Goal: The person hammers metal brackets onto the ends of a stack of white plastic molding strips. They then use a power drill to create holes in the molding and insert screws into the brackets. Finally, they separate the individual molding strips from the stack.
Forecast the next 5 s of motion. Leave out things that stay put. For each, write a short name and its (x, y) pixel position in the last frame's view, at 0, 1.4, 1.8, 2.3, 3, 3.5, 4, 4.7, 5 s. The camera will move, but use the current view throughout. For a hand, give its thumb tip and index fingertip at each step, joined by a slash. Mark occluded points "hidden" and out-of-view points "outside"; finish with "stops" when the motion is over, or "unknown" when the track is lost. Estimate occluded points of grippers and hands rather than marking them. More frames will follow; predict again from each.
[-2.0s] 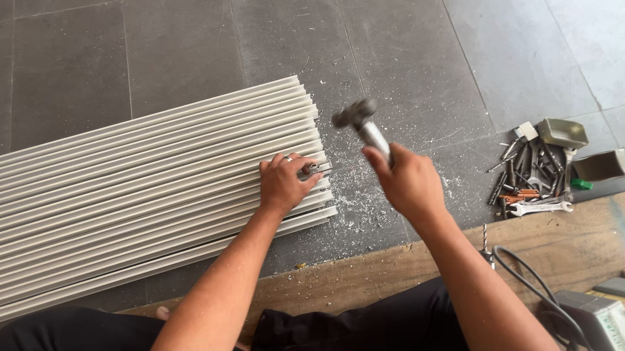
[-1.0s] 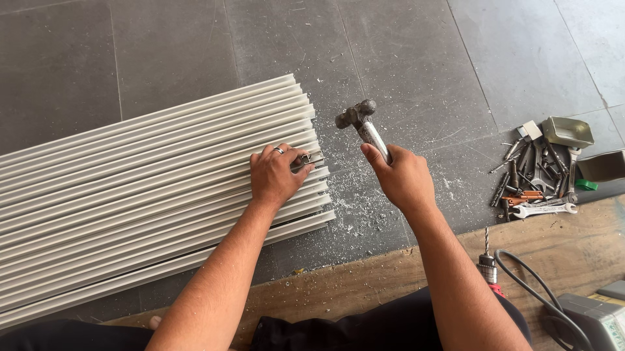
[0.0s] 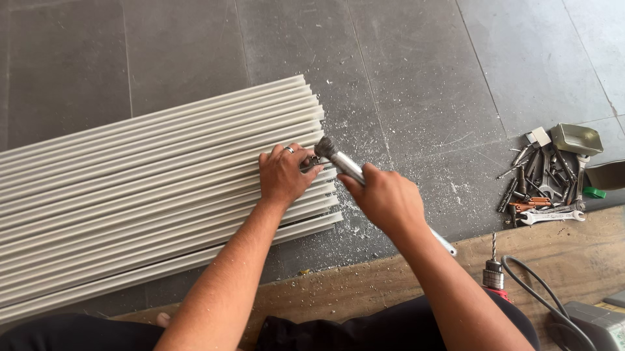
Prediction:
ball-peen hammer with silver handle: (353, 171) (377, 144) (372, 145) (353, 151) (382, 133) (378, 134) (366, 113) (383, 127) (380, 127)
small metal bracket: (312, 162) (311, 146) (313, 148) (315, 147) (307, 133) (308, 133) (310, 136) (302, 122) (307, 125)
left hand: (322, 169)/(311, 158) (319, 157)/(311, 143) (320, 157)/(311, 146) (322, 156)/(314, 144) (313, 144)/(305, 133) (315, 144)/(307, 132) (317, 147)/(309, 134) (308, 130)/(299, 119) (312, 136)/(304, 124)
right hand: (345, 179)/(367, 190) (367, 151)/(385, 176) (362, 153)/(380, 175) (347, 159)/(365, 169) (374, 141)/(389, 166) (370, 142)/(387, 167) (360, 129)/(372, 141) (374, 133)/(382, 153) (372, 135)/(380, 158)

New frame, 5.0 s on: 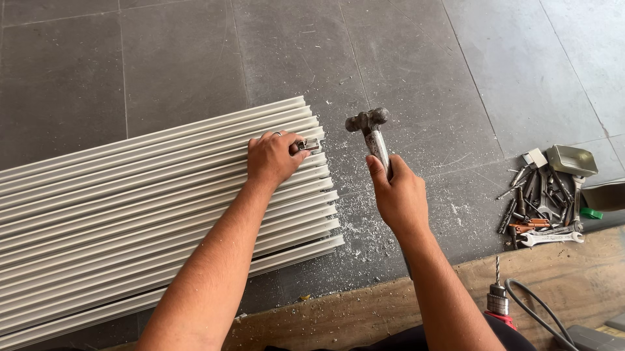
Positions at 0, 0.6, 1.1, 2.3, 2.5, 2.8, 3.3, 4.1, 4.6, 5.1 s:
ball-peen hammer with silver handle: (379, 150) (375, 151) (374, 152) (389, 142) (387, 141) (387, 141) (378, 144) (388, 144) (381, 145) (380, 145)
small metal bracket: (305, 145) (307, 144) (307, 145) (302, 128) (309, 130) (310, 129) (311, 129) (309, 122) stops
left hand: (309, 157)/(301, 145) (311, 155)/(302, 145) (312, 156)/(304, 144) (309, 135)/(298, 126) (312, 140)/(303, 130) (313, 140)/(305, 130) (314, 139)/(306, 129) (316, 125)/(307, 115) (306, 131)/(296, 118) (309, 129)/(300, 119)
right hand: (371, 158)/(379, 180) (368, 160)/(379, 182) (368, 161)/(378, 182) (380, 149)/(389, 171) (380, 148)/(387, 171) (379, 148)/(387, 168) (371, 150)/(380, 172) (379, 147)/(387, 171) (372, 151)/(381, 173) (372, 151)/(379, 169)

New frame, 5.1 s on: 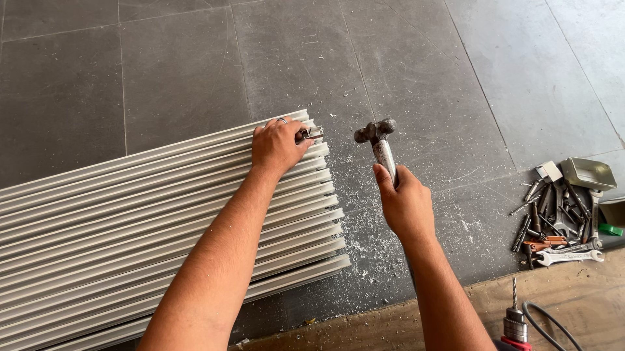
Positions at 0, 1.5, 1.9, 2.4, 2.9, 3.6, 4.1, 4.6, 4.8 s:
ball-peen hammer with silver handle: (386, 161) (370, 147) (374, 145) (367, 136) (331, 123) (352, 115) (348, 110) (332, 109) (378, 122)
small metal bracket: (310, 134) (302, 123) (307, 122) (307, 121) (306, 122) (300, 109) stops
left hand: (313, 144)/(303, 133) (303, 132)/(292, 120) (309, 131)/(297, 124) (308, 129)/(299, 122) (310, 128)/(302, 122) (300, 116)/(295, 108) stops
right hand: (378, 167)/(385, 185) (360, 154)/(373, 173) (364, 151)/(376, 173) (358, 141)/(370, 159) (322, 127)/(342, 143) (343, 120)/(360, 139) (337, 112)/(354, 134) (322, 112)/(343, 129) (367, 127)/(383, 144)

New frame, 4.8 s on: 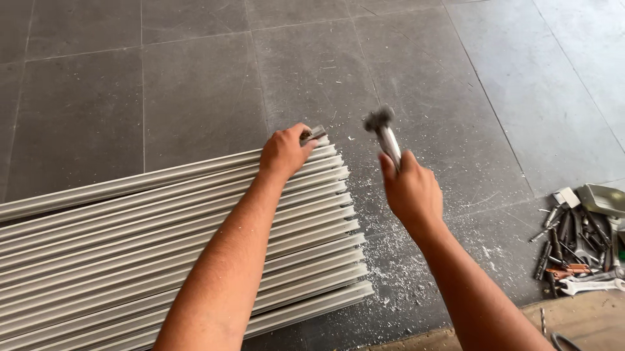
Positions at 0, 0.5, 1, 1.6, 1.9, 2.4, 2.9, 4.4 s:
ball-peen hammer with silver handle: (392, 149) (422, 191) (421, 222) stops
small metal bracket: (313, 135) (299, 132) (360, 191) (391, 247) stops
red corded power drill: (545, 332) (545, 332) outside outside outside outside outside outside
left hand: (317, 142)/(308, 134) (301, 137)/(288, 131) (368, 197)/(356, 183) (319, 330)/(314, 268) (323, 334)/(319, 272) (323, 338)/(323, 272) (333, 345)/(330, 279) (338, 343)/(336, 278)
right hand: (384, 156)/(398, 172) (414, 199)/(433, 200) (449, 236)/(462, 221) outside outside outside/(506, 310) outside/(457, 303) outside/(371, 328)

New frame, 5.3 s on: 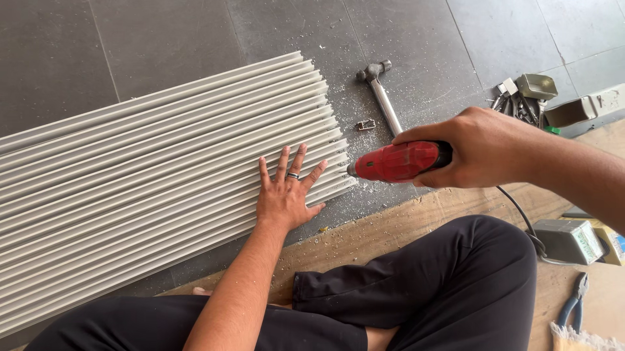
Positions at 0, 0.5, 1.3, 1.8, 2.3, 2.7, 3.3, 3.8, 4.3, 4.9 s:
red corded power drill: (407, 161) (392, 171) (390, 169) (384, 170) (401, 147) (399, 149) (388, 161) (391, 156) (384, 156) (373, 151)
left hand: (324, 209)/(325, 162) (324, 208)/(325, 161) (326, 209)/(326, 163) (325, 209)/(327, 162) (325, 186)/(311, 159) (319, 166)/(309, 157) (320, 166)/(311, 153) (321, 166)/(312, 155) (323, 165)/(314, 156) (319, 163)/(310, 158)
right hand: (414, 185)/(391, 143) (402, 189)/(361, 158) (416, 183)/(370, 157) (400, 188)/(357, 162) (418, 169)/(395, 131) (411, 170)/(388, 131) (399, 179)/(358, 149) (402, 179)/(371, 140) (414, 166)/(363, 143) (398, 166)/(348, 149)

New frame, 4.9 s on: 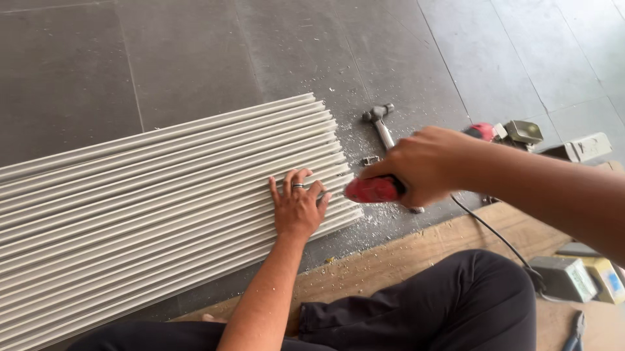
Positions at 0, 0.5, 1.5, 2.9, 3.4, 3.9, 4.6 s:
red corded power drill: (383, 186) (405, 165) (402, 164) (383, 166) (388, 171) (386, 183) (402, 160)
left hand: (329, 197)/(319, 192) (329, 197)/(318, 192) (326, 193)/(316, 188) (325, 189)/(314, 181) (325, 190)/(315, 183) (322, 193)/(312, 188) (322, 186)/(314, 178)
right hand: (406, 200)/(359, 184) (419, 190)/(389, 151) (417, 186)/(386, 148) (408, 179)/(364, 159) (415, 183)/(371, 161) (404, 192)/(366, 175) (417, 181)/(389, 145)

